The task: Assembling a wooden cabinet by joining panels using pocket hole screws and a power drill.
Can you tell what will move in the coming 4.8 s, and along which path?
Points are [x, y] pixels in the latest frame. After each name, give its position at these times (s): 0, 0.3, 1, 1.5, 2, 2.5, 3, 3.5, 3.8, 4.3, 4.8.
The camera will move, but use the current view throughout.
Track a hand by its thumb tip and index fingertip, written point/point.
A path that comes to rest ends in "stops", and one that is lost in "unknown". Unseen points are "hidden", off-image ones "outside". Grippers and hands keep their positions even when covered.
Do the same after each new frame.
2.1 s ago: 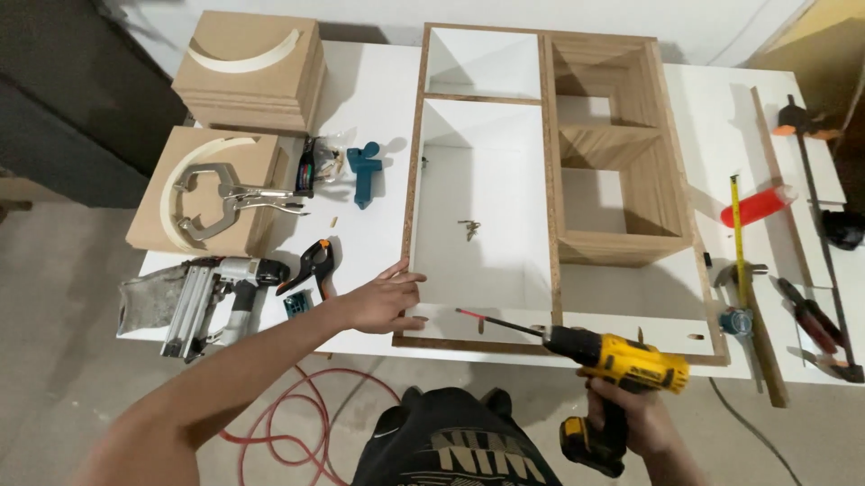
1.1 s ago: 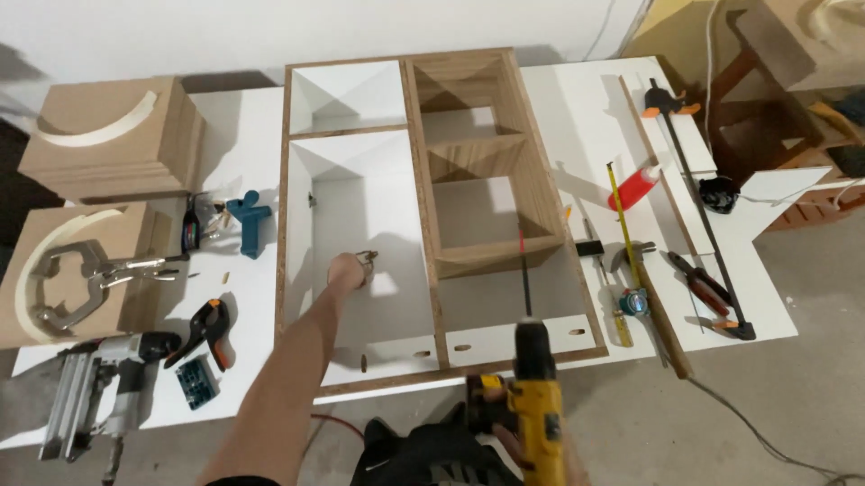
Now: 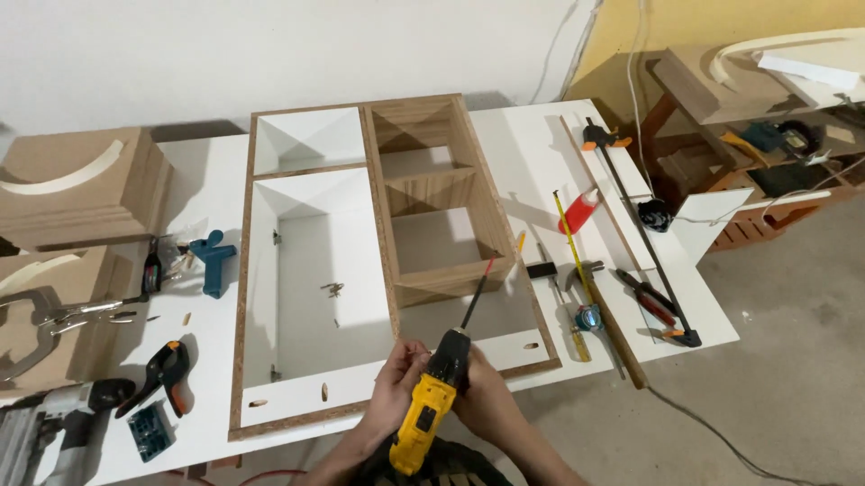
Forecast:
yellow cordless drill: [432, 398] [433, 402] [315, 418] [192, 444] [168, 432] [167, 407] [165, 413] [190, 409] [197, 403] [196, 401] [210, 403]
pocket hole screw: [419, 354] [432, 349] [462, 340] [366, 350] [343, 370] [341, 373] [345, 383] [363, 379] [367, 373] [365, 374] [372, 381]
left hand: [425, 354]/[426, 360] [433, 354]/[435, 370] [335, 474]/[341, 430] [218, 461]/[248, 448] [187, 456]/[222, 448] [188, 434]/[188, 440] [187, 439]/[170, 455] [218, 429]/[195, 457] [228, 421]/[204, 450] [229, 421]/[206, 451] [240, 425]/[218, 449]
right hand: [446, 383]/[442, 359] [452, 363]/[453, 365] [467, 341]/[463, 344] [374, 350]/[367, 347] [342, 376]/[338, 371] [341, 376]/[339, 377] [365, 371]/[358, 360] [391, 376]/[374, 373] [390, 376]/[374, 375] [384, 414]/[376, 363] [382, 415]/[377, 368]

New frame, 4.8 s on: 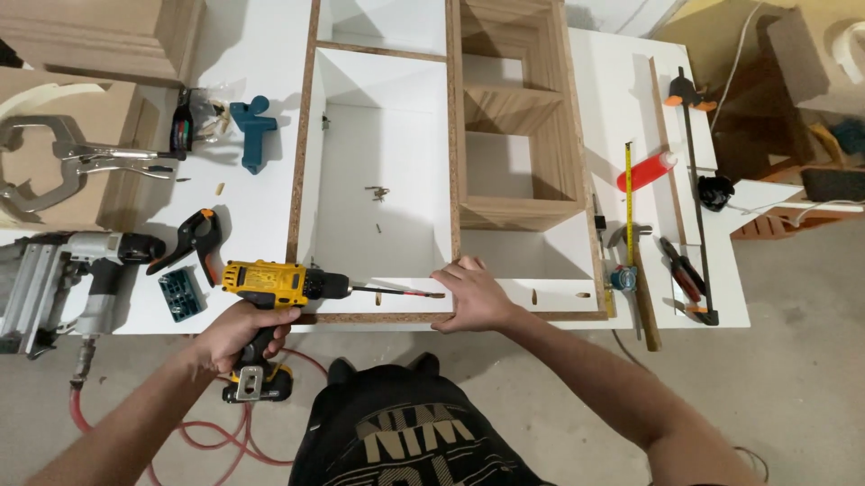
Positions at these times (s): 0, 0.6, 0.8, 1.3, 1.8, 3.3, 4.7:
yellow cordless drill: [274, 285] [276, 283] [285, 286] [284, 286] [285, 285] [291, 285] [294, 285]
left hand: [304, 312]/[281, 330] [304, 309]/[292, 321] [316, 312]/[295, 330] [313, 318]/[297, 325] [316, 318]/[302, 325] [318, 318]/[306, 321] [327, 318]/[309, 323]

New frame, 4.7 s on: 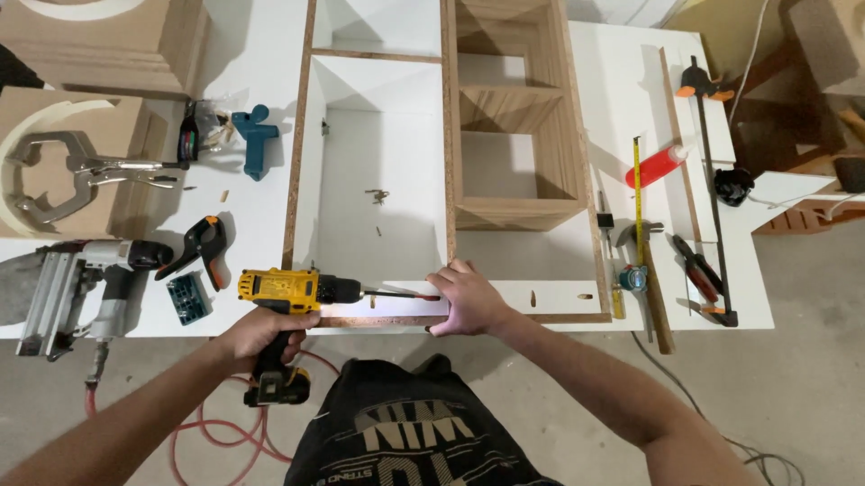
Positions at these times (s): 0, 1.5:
yellow cordless drill: [288, 290] [315, 360]
left hand: [321, 323]/[304, 328] [309, 422]/[333, 382]
right hand: [433, 332]/[430, 287] [366, 442]/[376, 369]

